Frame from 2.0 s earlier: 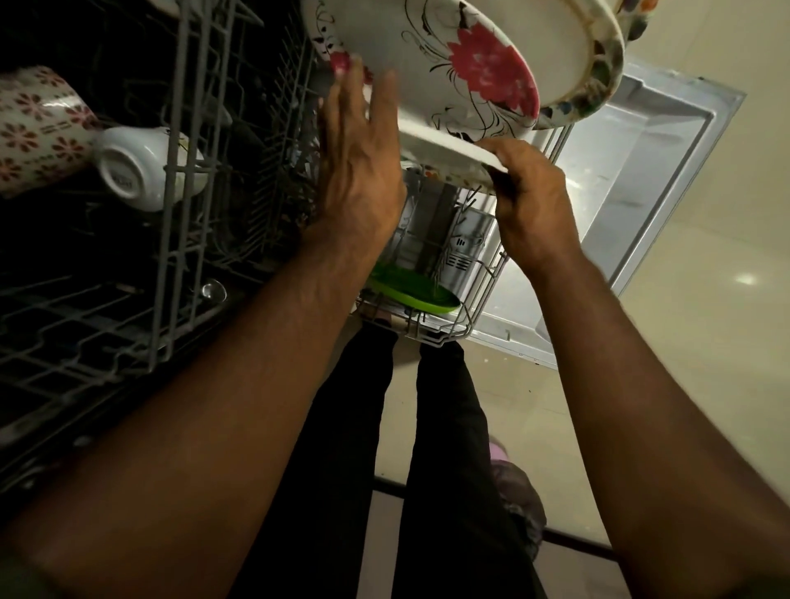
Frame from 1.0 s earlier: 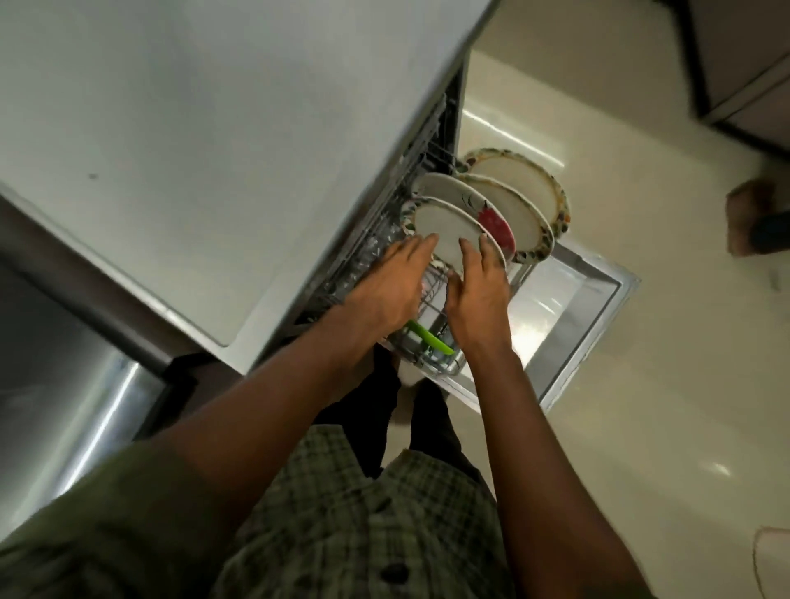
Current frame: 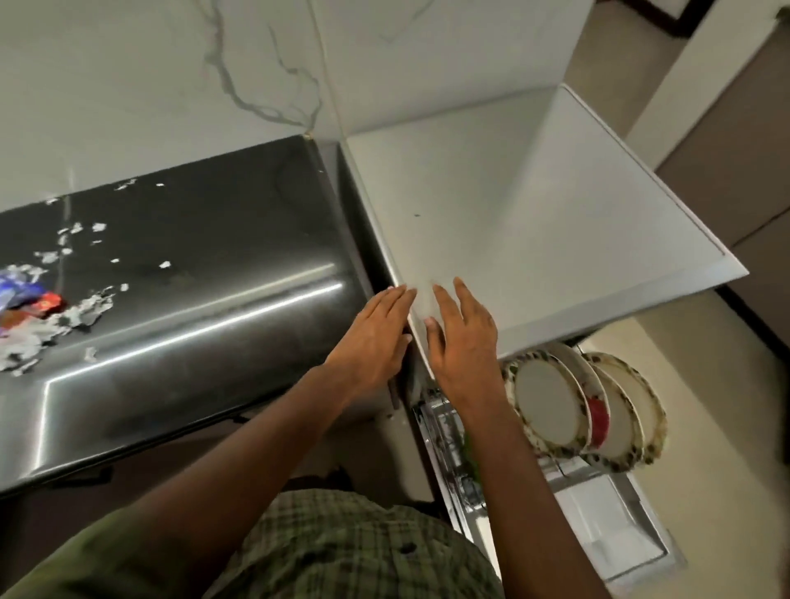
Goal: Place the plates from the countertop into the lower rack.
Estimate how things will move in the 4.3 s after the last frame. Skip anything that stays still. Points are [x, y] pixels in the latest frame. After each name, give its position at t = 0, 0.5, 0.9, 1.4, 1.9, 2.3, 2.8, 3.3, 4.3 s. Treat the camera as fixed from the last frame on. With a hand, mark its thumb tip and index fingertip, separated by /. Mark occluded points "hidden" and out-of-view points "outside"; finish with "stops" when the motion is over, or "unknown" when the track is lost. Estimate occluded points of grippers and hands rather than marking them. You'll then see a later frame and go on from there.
white plate with green leaves: hidden outside outside outside outside outside outside outside [112, 275]
left hand: [406, 333]/[408, 284] [205, 335]/[172, 296] [119, 371]/[58, 353] [42, 430]/outside outside outside outside outside [6, 330]/[21, 326]
right hand: [432, 318]/[439, 287] [207, 327]/[206, 293] [116, 360]/[111, 331] [41, 419]/[29, 393] outside outside outside outside [177, 218]/[178, 233]

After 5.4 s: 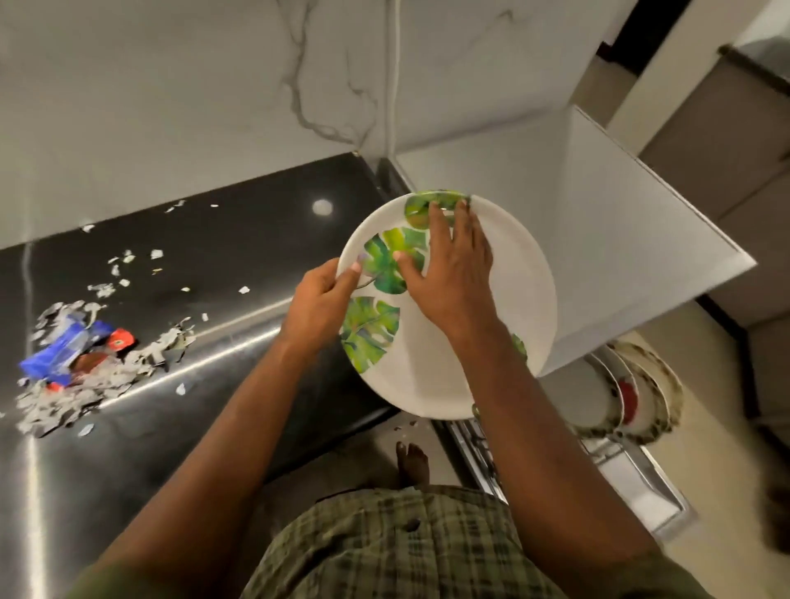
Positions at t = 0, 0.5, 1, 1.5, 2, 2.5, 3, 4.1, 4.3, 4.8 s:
white plate with green leaves: [447, 304] [608, 429] [661, 456] [621, 461] [625, 437] [601, 418] [578, 422] [579, 415] stops
left hand: [357, 263]/[368, 272] [570, 333]/[561, 345] [611, 391]/[607, 396] [602, 415]/[612, 417] [601, 402]/[615, 404] [579, 385]/[593, 387] [559, 396]/[573, 395] [590, 426]/[606, 402] [610, 454]/[627, 419] [614, 401]/[627, 357]
right hand: [403, 250]/[439, 203] [628, 329]/[636, 314] [703, 412]/[690, 412] [649, 480]/[639, 465] [641, 476]/[643, 452] [614, 453]/[617, 432] [589, 457]/[592, 439] [624, 459]/[630, 444] [632, 449]/[633, 427] [623, 383]/[619, 358]

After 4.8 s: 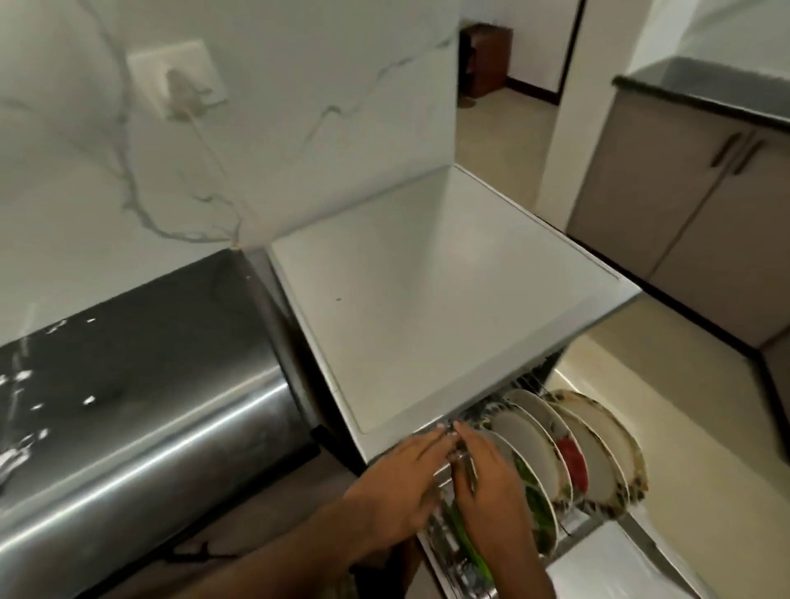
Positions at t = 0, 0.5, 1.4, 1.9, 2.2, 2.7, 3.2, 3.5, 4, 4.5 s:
left hand: [439, 483]/[454, 425] [283, 467]/[271, 412] [16, 566]/outside outside outside outside outside outside outside outside
right hand: [455, 457]/[458, 425] [300, 454]/[295, 416] [18, 544]/[0, 507] outside outside outside outside outside outside [53, 380]/[46, 413]

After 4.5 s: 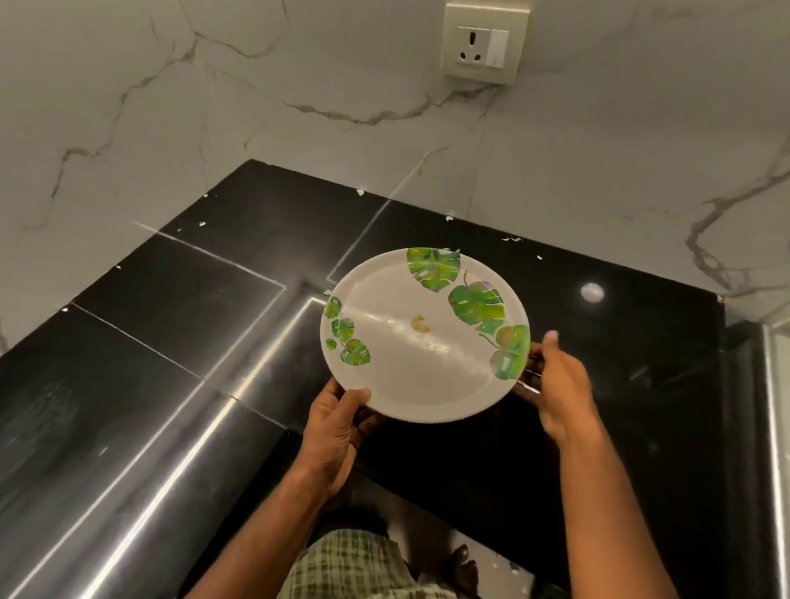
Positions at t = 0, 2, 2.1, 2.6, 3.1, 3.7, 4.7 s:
white plate with green leaves: [425, 333] outside outside outside outside outside outside
left hand: [370, 394]/[369, 369] outside outside outside outside outside outside
right hand: [546, 333]/[514, 350] outside outside outside outside outside outside

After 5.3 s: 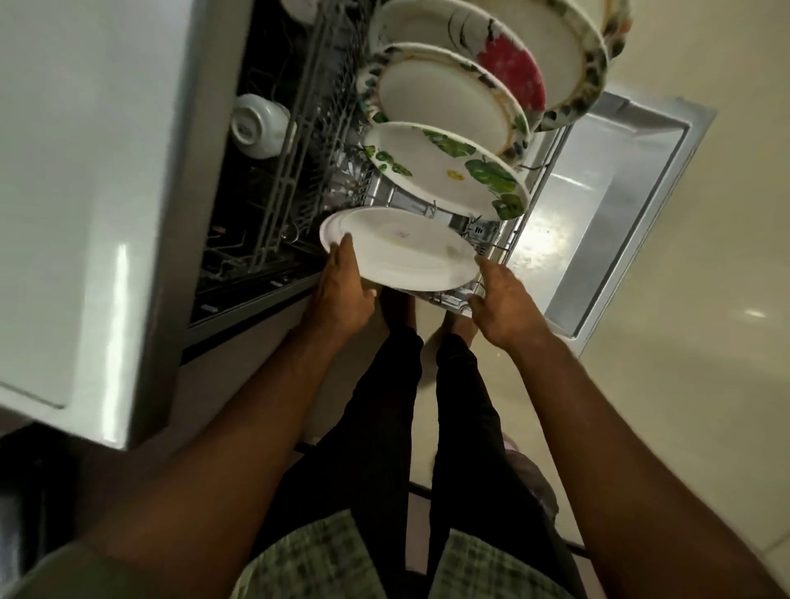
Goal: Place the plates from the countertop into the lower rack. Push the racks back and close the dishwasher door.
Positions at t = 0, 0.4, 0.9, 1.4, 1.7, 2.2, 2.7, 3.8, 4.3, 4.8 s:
white plate with green leaves: [400, 248] [381, 244] stops
left hand: [370, 291]/[344, 234] [385, 324]/[351, 258] [391, 364]/[317, 266] [224, 506]/outside outside outside outside outside/[688, 567] outside/[686, 412] [763, 250]/[637, 285]
right hand: [473, 298]/[480, 256] [465, 324]/[467, 273] [401, 356]/[375, 257] [175, 478]/[52, 369] outside outside outside outside/[751, 564] outside [786, 212]/[676, 169]

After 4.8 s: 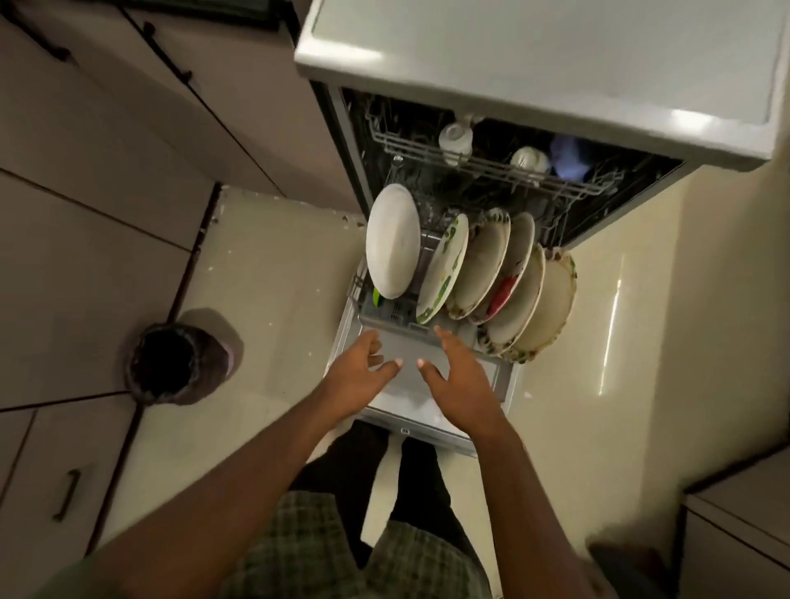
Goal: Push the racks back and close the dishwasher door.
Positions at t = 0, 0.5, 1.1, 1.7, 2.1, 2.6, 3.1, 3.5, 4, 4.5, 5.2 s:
wire dishwasher plate rack: [451, 278] [451, 278] [451, 278] [446, 250] [448, 240] [453, 241] [457, 257] [461, 226] [464, 202] [464, 215] hidden
left hand: [402, 361]/[380, 329] [417, 341]/[421, 344] [428, 313]/[433, 318] [427, 292]/[434, 300] [430, 284]/[437, 289] [436, 292]/[441, 296] [437, 302]/[443, 308] [442, 263]/[446, 274] [449, 240]/[452, 233] [421, 310]/[422, 302] [398, 414]/[390, 407]
right hand: [419, 360]/[436, 325] [447, 339]/[439, 354] [448, 313]/[442, 321] [445, 293]/[440, 294] [446, 282]/[443, 288] [455, 294]/[449, 296] [456, 301]/[448, 308] [462, 267]/[455, 276] [473, 235]/[475, 227] [444, 305]/[447, 300] [413, 407]/[415, 404]

